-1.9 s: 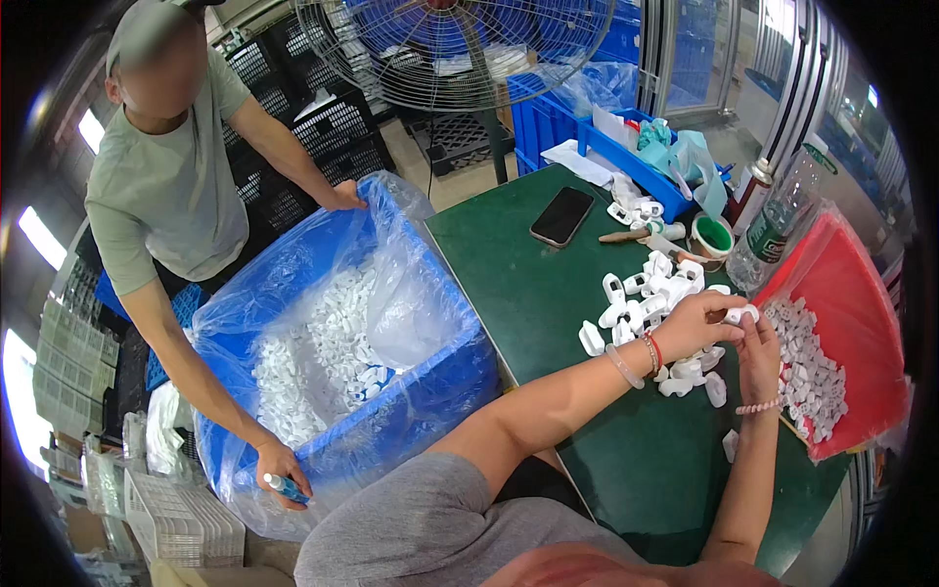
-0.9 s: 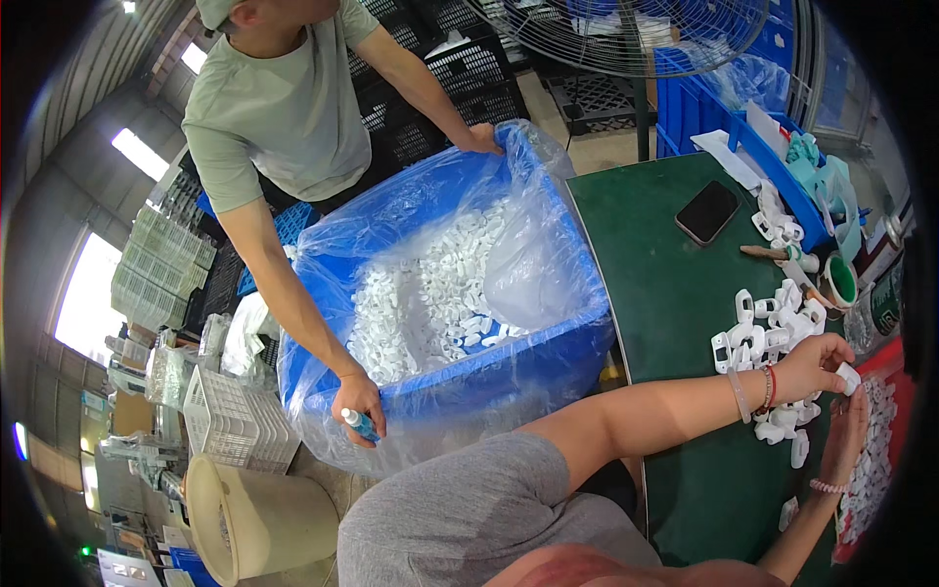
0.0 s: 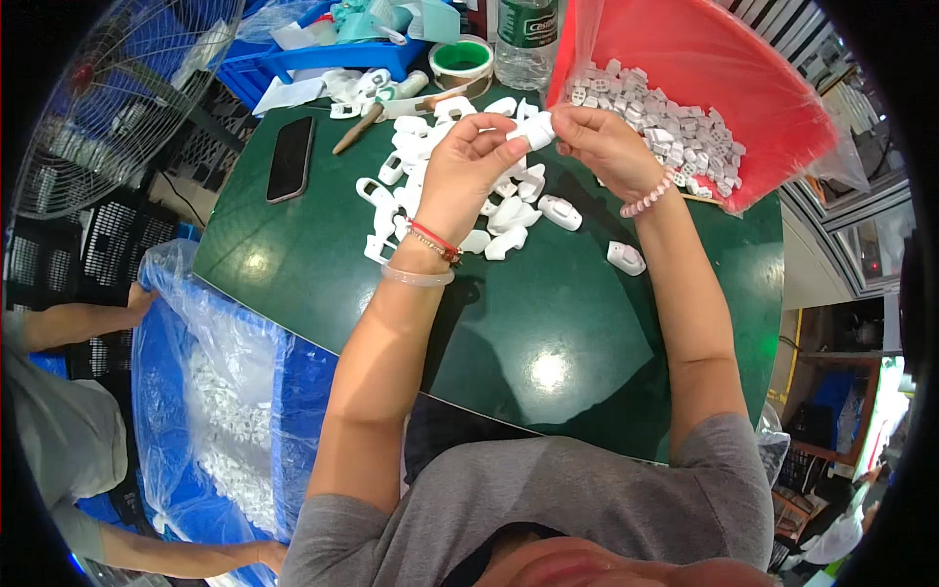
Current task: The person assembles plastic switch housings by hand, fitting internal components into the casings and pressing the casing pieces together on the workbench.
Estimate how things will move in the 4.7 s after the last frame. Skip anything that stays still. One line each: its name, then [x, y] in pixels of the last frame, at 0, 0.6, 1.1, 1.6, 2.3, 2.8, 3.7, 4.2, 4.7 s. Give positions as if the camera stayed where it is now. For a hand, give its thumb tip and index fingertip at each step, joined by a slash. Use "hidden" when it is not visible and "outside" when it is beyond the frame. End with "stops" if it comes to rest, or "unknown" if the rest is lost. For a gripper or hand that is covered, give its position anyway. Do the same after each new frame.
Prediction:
white plastic switch housing: [533, 132] [585, 187] [588, 233] stops
white plastic switch housing: hidden hidden [503, 130] [478, 111] [486, 115] [493, 114] [504, 120] [505, 121] [514, 120]
small white switch insert: hidden hidden hidden [571, 108] [534, 110] [517, 109] [508, 120] [507, 120] [518, 121]
left hand: [510, 143]/[499, 124] [467, 109]/[464, 103] [506, 135]/[496, 119] [498, 123]/[484, 106] [501, 131]/[477, 95] [499, 135]/[480, 101] [503, 137]/[492, 106] [508, 139]/[495, 110] [512, 133]/[505, 107]
right hand: [548, 119]/[529, 124] [577, 162]/[581, 169] [537, 168]/[533, 158] [572, 119]/[571, 111] [534, 121]/[534, 105] [544, 106]/[524, 103] [538, 118]/[519, 113] stops

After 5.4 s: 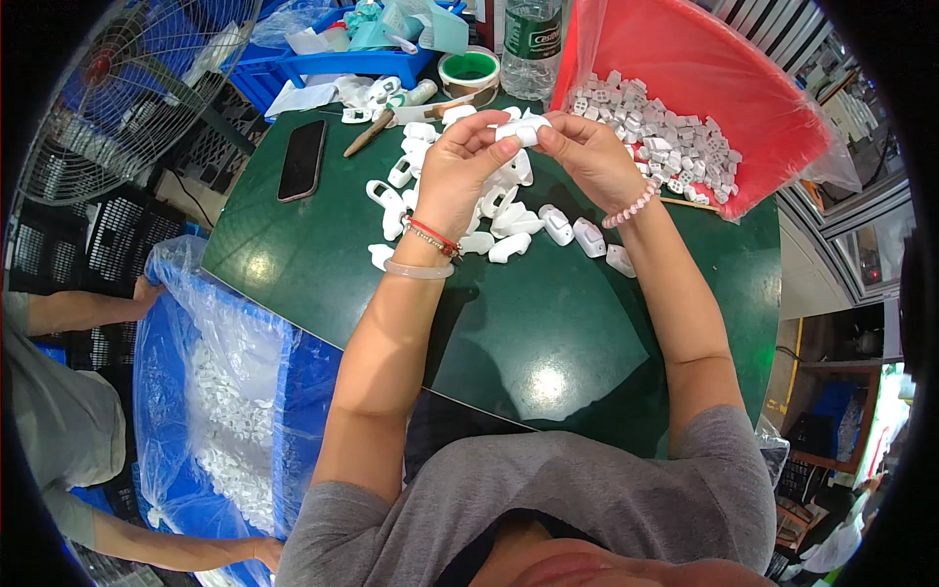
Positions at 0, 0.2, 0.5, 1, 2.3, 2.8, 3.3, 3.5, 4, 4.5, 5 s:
white plastic switch housing: [522, 131] [523, 130] [536, 129] [565, 204] stops
left hand: [513, 141]/[507, 117] [519, 141]/[506, 118] [528, 150]/[511, 121] [512, 174]/[502, 158] [520, 146]/[509, 112] [519, 146]/[508, 114] [511, 136]/[499, 115] [514, 141]/[498, 123] [513, 138]/[502, 120] [511, 143]/[500, 126] [509, 150]/[502, 123]
right hand: [544, 131]/[527, 129] [544, 125]/[530, 129] [566, 121]/[550, 127] [581, 173]/[587, 166] [560, 110]/[543, 129] [558, 113]/[533, 124] [550, 120]/[531, 127] [554, 127]/[535, 132] [545, 133]/[532, 135] [540, 142]/[531, 138] [540, 141]/[529, 139]

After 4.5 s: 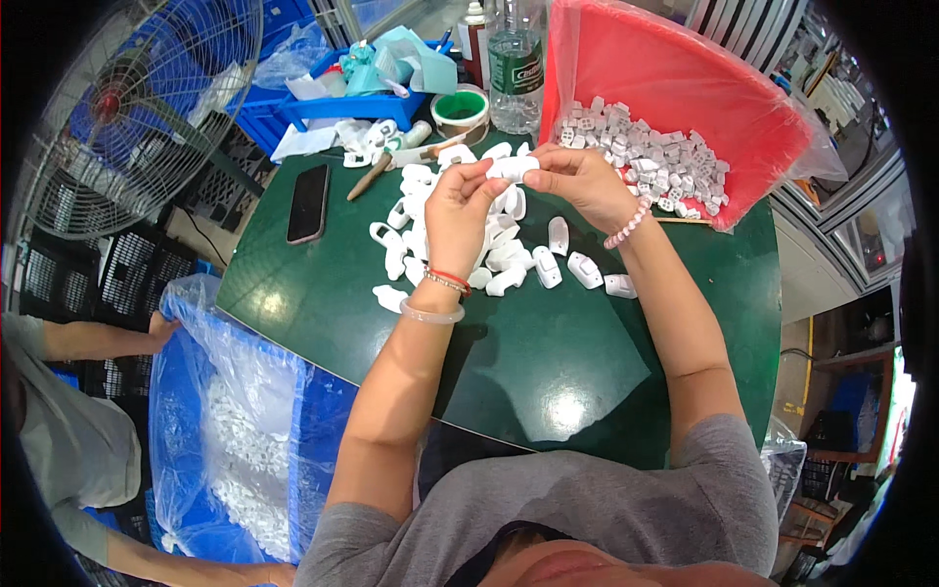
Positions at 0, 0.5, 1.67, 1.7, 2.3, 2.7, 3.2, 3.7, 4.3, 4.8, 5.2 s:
thin wooden-handled brush: [675, 220] [675, 220] [675, 220] [675, 220] [675, 220] [675, 220] [652, 222] [641, 223] [557, 188] [562, 188] [576, 180]
left hand: [500, 181]/[490, 166] [499, 188]/[491, 162] [499, 190]/[491, 167] [498, 189]/[490, 165] [499, 186]/[490, 153] [500, 180]/[492, 154] [497, 177]/[492, 148] [524, 182]/[512, 151] [523, 187]/[504, 157] [513, 186]/[496, 155] [509, 184]/[492, 154]
right hand: [527, 178]/[519, 175] [526, 177]/[518, 176] [509, 177]/[507, 172] [508, 177]/[506, 172] [523, 163]/[515, 170] [526, 164]/[512, 171] [529, 165]/[508, 162] [643, 219]/[644, 212] [565, 196]/[571, 181] [564, 190]/[567, 178] [571, 187]/[574, 175]

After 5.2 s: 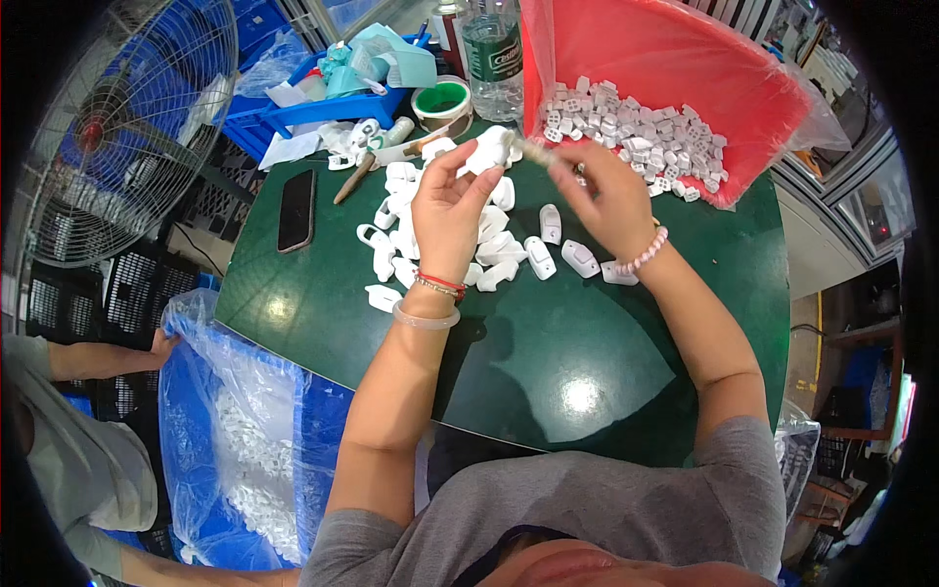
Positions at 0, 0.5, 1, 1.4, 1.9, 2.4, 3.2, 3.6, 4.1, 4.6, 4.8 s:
white plastic switch housing: [489, 151] [490, 150] [495, 153] [487, 145] [492, 152] [520, 170] [474, 155] [477, 163] [515, 187] [564, 231] [586, 233]
thin wooden-handled brush: [558, 164] [562, 149] [562, 163] [556, 172] [543, 172] [564, 156] [531, 174] [502, 195] [522, 197] [563, 200] [587, 184]
left hand: [492, 173]/[472, 143] [476, 160]/[479, 138] [472, 168]/[474, 144] [465, 162]/[462, 139] [470, 163]/[468, 141] [482, 169]/[504, 154] [447, 155]/[474, 149] [459, 153]/[479, 147] [523, 187]/[516, 156] [508, 220]/[482, 211] [501, 213]/[486, 209]
right hand: [557, 171]/[560, 159] [562, 163]/[564, 151] [554, 178]/[554, 166] [547, 185]/[546, 176] [547, 183]/[545, 174] [549, 176]/[539, 182] [545, 186]/[542, 172] [543, 186]/[543, 167] [561, 163]/[563, 176] [578, 201]/[595, 211] [609, 182]/[624, 191]

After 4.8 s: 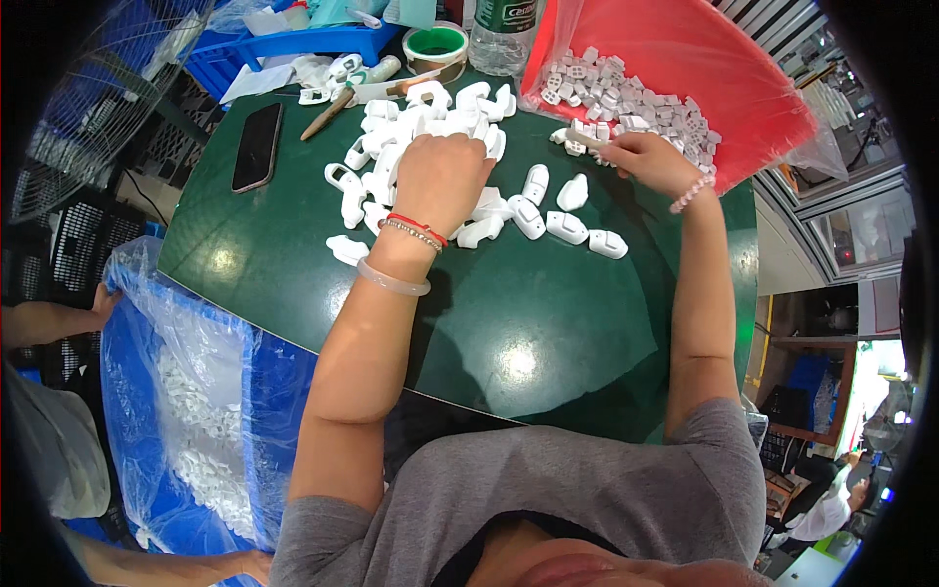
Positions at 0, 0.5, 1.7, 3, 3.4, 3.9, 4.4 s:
white plastic switch housing: hidden [486, 117] [484, 105] [502, 117] [508, 118] stops
thin wooden-handled brush: [610, 148] hidden [701, 229] stops
left hand: [486, 168]/[471, 162] [498, 121]/[488, 108] [462, 105]/[465, 84] [502, 133]/[493, 99] [504, 138]/[498, 105] stops
right hand: [601, 154]/[612, 166] [576, 149]/[579, 136] [538, 143]/[538, 142] [541, 110]/[518, 124] [533, 123]/[517, 130] [542, 124]/[521, 124] [532, 114]/[514, 117]

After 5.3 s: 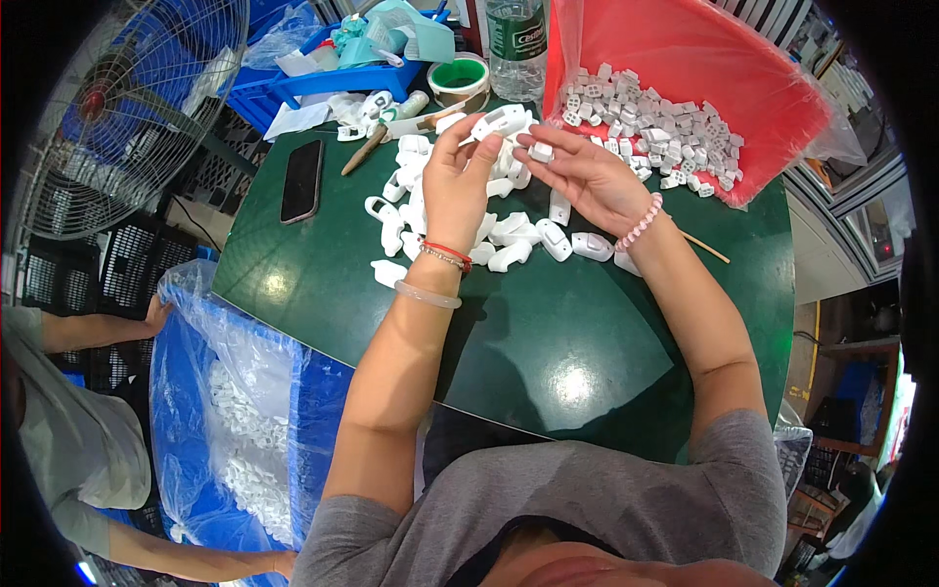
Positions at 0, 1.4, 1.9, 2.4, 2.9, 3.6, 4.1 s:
white plastic switch housing: [500, 123] [538, 144] [540, 141] [547, 139] [569, 136] [535, 145] [534, 144]
left hand: [499, 138]/[489, 118] [531, 165]/[523, 132] [532, 159]/[529, 124] [539, 160]/[538, 131] [553, 158]/[548, 128] [524, 159]/[518, 132] [525, 157]/[519, 132]
right hand: [556, 147]/[533, 130] [568, 136]/[549, 145] [567, 133]/[551, 144] [578, 124]/[561, 126] [588, 144]/[572, 138] [556, 147]/[549, 155] [552, 152]/[545, 151]

